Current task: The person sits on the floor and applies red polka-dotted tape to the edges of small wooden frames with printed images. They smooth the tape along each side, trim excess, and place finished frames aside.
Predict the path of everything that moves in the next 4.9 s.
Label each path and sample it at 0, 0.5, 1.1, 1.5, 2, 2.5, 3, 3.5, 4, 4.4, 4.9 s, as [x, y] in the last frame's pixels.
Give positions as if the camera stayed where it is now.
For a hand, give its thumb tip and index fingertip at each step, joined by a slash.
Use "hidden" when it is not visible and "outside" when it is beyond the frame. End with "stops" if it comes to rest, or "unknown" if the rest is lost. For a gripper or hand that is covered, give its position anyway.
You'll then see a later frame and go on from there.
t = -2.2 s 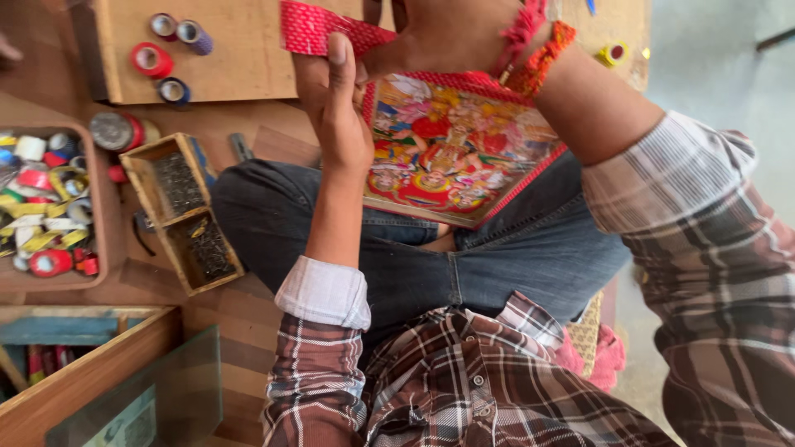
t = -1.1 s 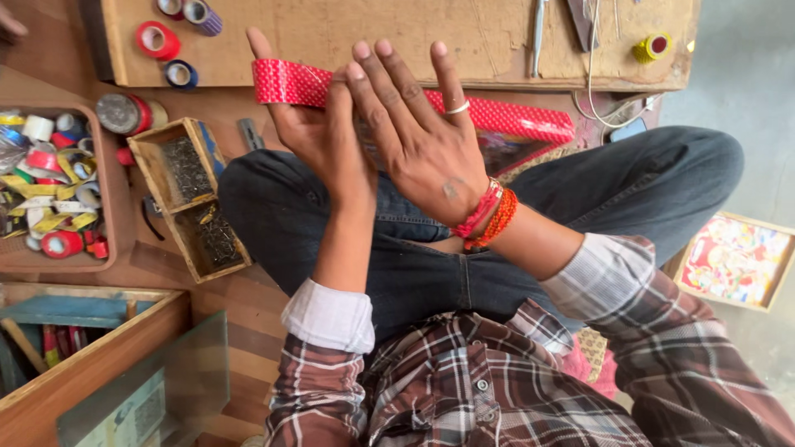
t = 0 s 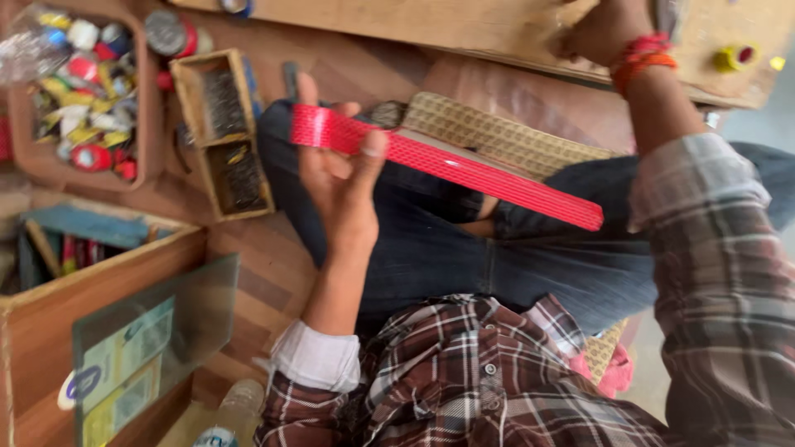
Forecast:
picture frame with red dotted taped edges: [478, 174] [494, 194] [486, 193] [496, 189] [542, 151] [557, 191] [540, 197] [534, 190] [539, 183] [521, 163] [508, 125]
red polka-dot tape roll: [311, 127] [340, 145] [339, 146] [341, 153] [416, 96] [497, 102] [468, 117] [469, 113] [419, 100] [361, 64] [359, 34]
thin cutting blade: hidden [463, 65] [447, 72] hidden hidden hidden hidden hidden hidden hidden hidden
left hand: [380, 139]/[306, 84] [439, 185]/[336, 96] [446, 184]/[334, 96] [446, 180]/[337, 102] [504, 154]/[425, 37] [538, 189]/[523, 50] [490, 185]/[486, 60] [480, 196]/[487, 56] [495, 163]/[426, 44] [443, 117]/[357, 16] [396, 65]/[396, 2]
right hand: [541, 40]/[558, 33] [481, 72]/[467, 35] [441, 141]/[436, 85] [499, 46]/[503, 2] [545, 168]/[556, 136] [556, 194]/[577, 174] [531, 208]/[543, 183] [518, 209]/[507, 168] [514, 192]/[510, 156] [606, 197]/[620, 178] [527, 166]/[536, 157]

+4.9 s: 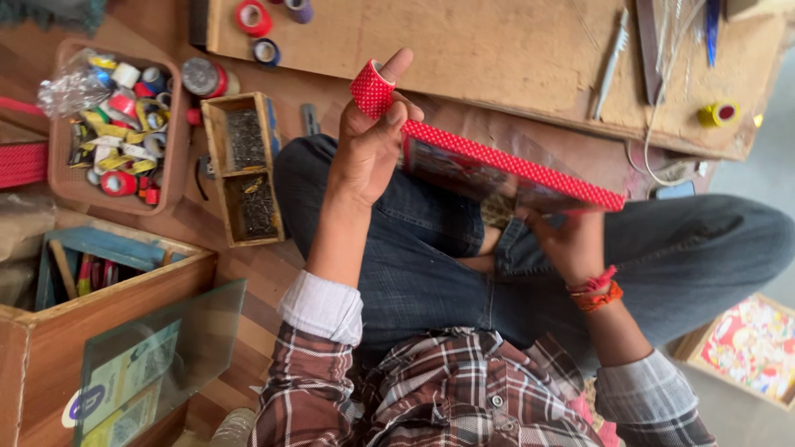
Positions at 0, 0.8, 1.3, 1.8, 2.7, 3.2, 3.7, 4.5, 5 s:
picture frame with red dotted taped edges: [507, 171] outside outside stops
red polka-dot tape roll: [371, 89] [301, 57] [318, 58] [309, 55] stops
wooden frame with deity print: [752, 348] [752, 348] [752, 348] [752, 348] outside outside [705, 165] [475, 50] [475, 50]
left hand: [404, 118]/[406, 63] [337, 49]/[319, 49] [335, 60]/[325, 62] [318, 76]/[310, 48] [321, 114]/[313, 114] [310, 122]/[311, 115] [314, 119]/[307, 111] [217, 299]/[222, 283] [187, 277]/[191, 271]
right hand: [525, 209]/[534, 201] outside [595, 23]/outside [702, 314]/[725, 313] [754, 279]/[794, 293] outside [787, 210]/outside [596, 67]/[596, 65] [602, 84]/[607, 62]

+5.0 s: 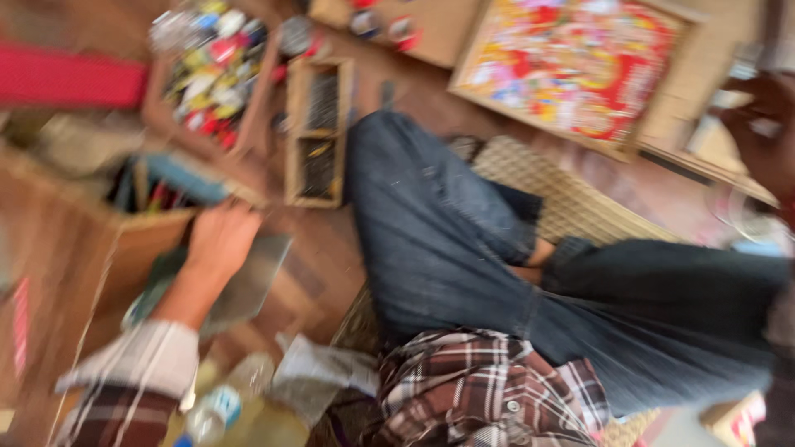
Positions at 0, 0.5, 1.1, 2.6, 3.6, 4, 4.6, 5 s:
clear glass pane: hidden hidden [774, 137] [633, 129] [631, 140] [700, 163] [717, 155] [578, 61]
left hand: [246, 222]/[250, 218] [141, 138]/[124, 96] [733, 86]/outside [633, 59]/[649, 13] [619, 48]/[637, 8] [730, 104]/[730, 99] [542, 131]/[549, 89] [470, 81]/[470, 45]
right hand: [704, 119]/[716, 97] [629, 154]/[653, 102] [734, 273]/outside [684, 93]/[728, 47] [593, 213]/[625, 177] [707, 239]/[729, 185] outside [648, 136]/[672, 97]

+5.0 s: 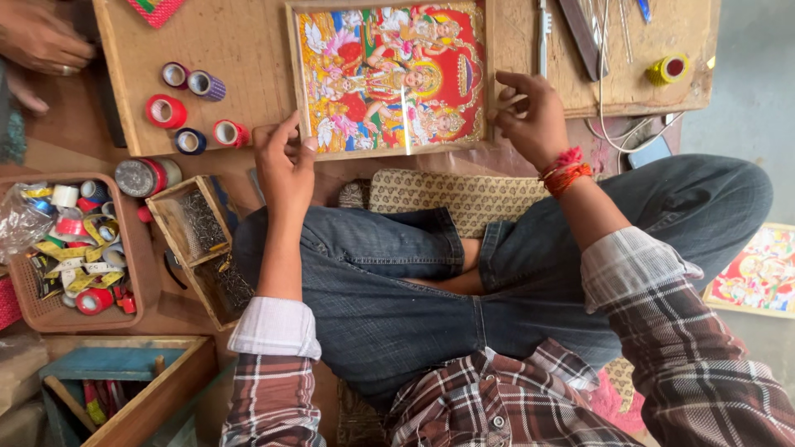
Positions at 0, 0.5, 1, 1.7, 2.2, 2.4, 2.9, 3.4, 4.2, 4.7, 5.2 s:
red polka-dot tape roll: [230, 133] [230, 133] [230, 133] [230, 133] [230, 133] [230, 133] [231, 131] [403, 210] [487, 196] [495, 176] [495, 186]
wooden frame with deity print: [391, 79] [387, 74] [386, 77] [403, 75] [396, 81] [398, 88] [384, 124] stops
clear glass pane: [397, 82] [387, 75] [379, 79] [410, 72] [397, 81] [399, 89] [384, 124] stops
left hand: [317, 140]/[296, 110] [322, 163]/[310, 137] [325, 164]/[311, 143] [306, 152]/[292, 120] [307, 152]/[292, 117] [306, 151]/[293, 117] [248, 136]/[224, 134] [408, 228]/[392, 187] [293, 160]/[291, 164] [282, 138]/[281, 146] [287, 141]/[276, 149]
right hand: [499, 111]/[498, 69] [484, 152]/[479, 117] [492, 147]/[480, 132] [475, 166]/[473, 156] [474, 166]/[468, 156] [477, 168]/[470, 157] [470, 170]/[479, 149] [419, 223]/[416, 206] [483, 211]/[485, 196] [497, 192]/[496, 170] [494, 202]/[485, 179]

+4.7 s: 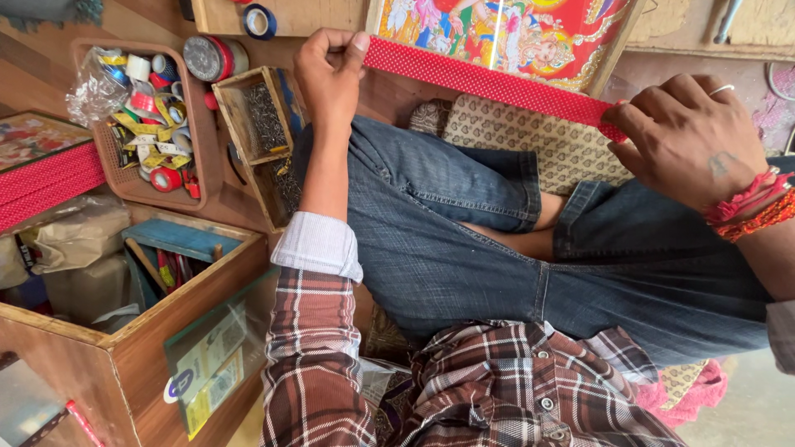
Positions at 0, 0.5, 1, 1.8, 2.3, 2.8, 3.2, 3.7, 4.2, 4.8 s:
wooden frame with deity print: [503, 27] [503, 27] [503, 27] [479, 56] [481, 49] [483, 43] [485, 37] outside [540, 7] [581, 3]
clear glass pane: [503, 27] [503, 27] [503, 27] [479, 56] [481, 49] [483, 43] [485, 37] outside [540, 7] [581, 3]
left hand: [362, 32]/[359, 42] [367, 37]/[354, 46] [368, 35]/[357, 46] [368, 35]/[344, 35] [580, 204]/[594, 106] [411, 122]/[351, 32] [412, 54]/[391, 22] [426, 69]/[409, 30] [438, 72]/[409, 16] [437, 73]/[413, 20]
right hand: [612, 143]/[620, 114] [604, 155]/[603, 124] [614, 140]/[599, 108] [588, 93]/[580, 32] unknown

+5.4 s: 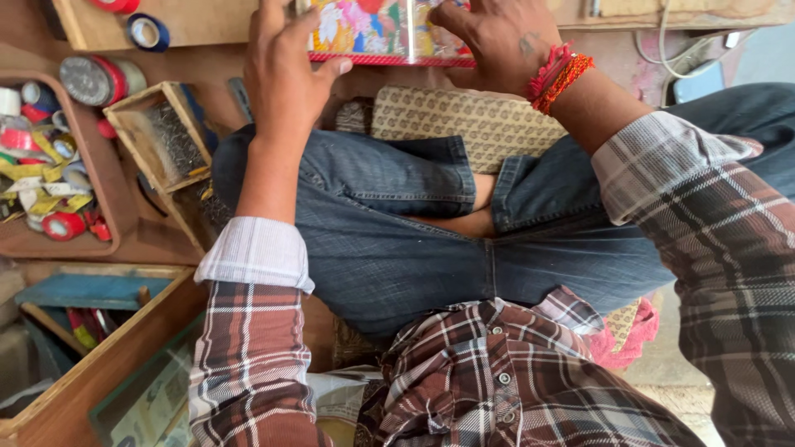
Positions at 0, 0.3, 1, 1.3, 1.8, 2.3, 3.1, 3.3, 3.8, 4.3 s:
red polka-dot tape roll: [507, 78] [507, 78] [507, 78] [507, 78] outside [348, 136] [196, 200] [221, 166] [233, 168] [245, 148]
wooden frame with deity print: [385, 25] [371, 24] [435, 22] [425, 8] outside [411, 160] [398, 148] [394, 139] [396, 147] [491, 128]
clear glass pane: [385, 25] [371, 24] [435, 22] [425, 8] outside [407, 172] [394, 165] [390, 158] [393, 164] [490, 136]
left hand: [349, 62]/[314, 14] [328, 66]/[311, 10] [290, 61]/[303, 23] [311, 37]/[316, 4] [373, 142]/[359, 118] [307, 116]/[329, 129] [261, 250]/[176, 139] [256, 229]/[204, 108] [340, 196]/[228, 101] [359, 139]/[208, 103]

